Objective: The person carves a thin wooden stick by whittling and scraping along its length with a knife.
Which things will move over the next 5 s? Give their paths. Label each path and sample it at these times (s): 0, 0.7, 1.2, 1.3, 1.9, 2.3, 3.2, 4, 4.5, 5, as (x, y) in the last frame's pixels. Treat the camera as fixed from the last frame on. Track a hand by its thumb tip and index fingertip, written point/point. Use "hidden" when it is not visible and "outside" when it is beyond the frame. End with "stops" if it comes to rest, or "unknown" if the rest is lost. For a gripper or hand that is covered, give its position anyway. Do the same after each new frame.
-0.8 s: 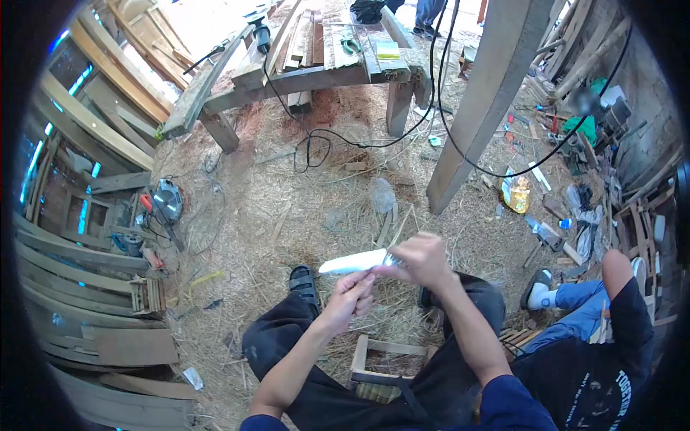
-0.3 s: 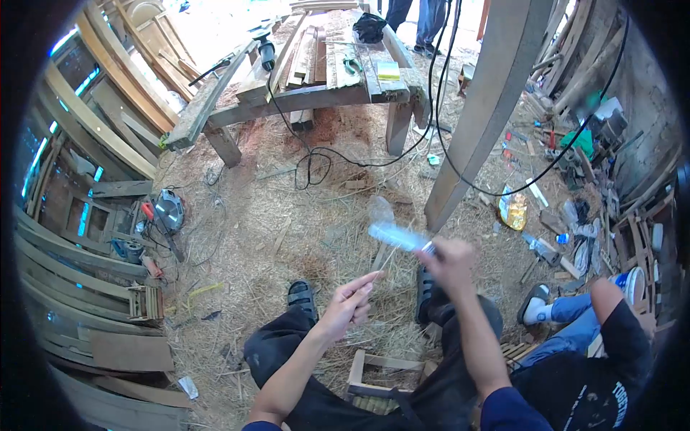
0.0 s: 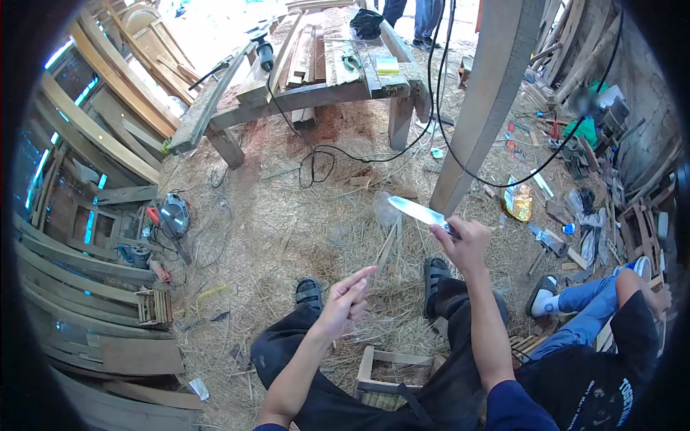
steel-bladed knife: (425, 215) (363, 257) (375, 277) (382, 273) (368, 276) (359, 283) (390, 273) (413, 218) (401, 232) (391, 231)
thin wooden stick: (377, 262) (371, 234) (388, 250) (393, 250) (382, 251) (376, 253) (394, 254) (390, 257) (357, 240) (319, 182)
left hand: (365, 283)/(375, 269) (365, 267)/(370, 260) (383, 277)/(388, 260) (385, 281)/(391, 262) (381, 277)/(386, 260) (369, 278)/(373, 261) (384, 280)/(389, 265) (362, 279)/(372, 266) (343, 263)/(339, 253) (340, 247)/(346, 244)
right hand: (419, 242)/(438, 239) (371, 270)/(388, 260) (388, 289)/(400, 273) (396, 281)/(410, 266) (381, 284)/(388, 267) (372, 292)/(382, 275) (405, 274)/(423, 267) (411, 236)/(419, 225) (391, 252)/(391, 260) (386, 253)/(379, 258)

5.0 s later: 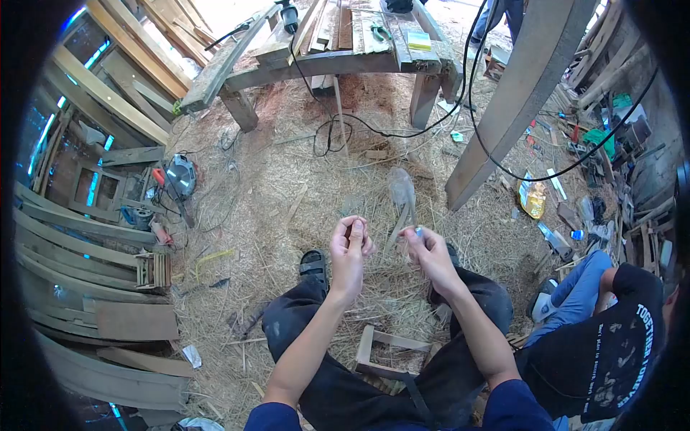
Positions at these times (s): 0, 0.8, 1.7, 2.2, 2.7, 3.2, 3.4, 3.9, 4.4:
steel-bladed knife: (415, 210) (391, 242) (379, 243) (433, 201) (377, 244) (410, 230) (405, 234) (393, 241) (426, 224)
thin wooden stick: (344, 149) (392, 190) (400, 190) (412, 205) (406, 187) (412, 189) (409, 184) (412, 186) (427, 191)
left hand: (359, 222)/(366, 219) (383, 249)/(390, 238) (381, 245)/(384, 229) (389, 262)/(396, 244) (381, 250)/(385, 232) (378, 259)/(385, 240) (376, 253)/(382, 237) (390, 243)/(396, 241) (391, 262)/(400, 246)
right hand: (408, 233)/(399, 237) (398, 256)/(410, 238) (387, 258)/(398, 239) (437, 215)/(446, 212) (384, 258)/(394, 237) (413, 242)/(428, 228) (409, 247)/(423, 231) (400, 255)/(412, 236) (430, 238)/(445, 224)

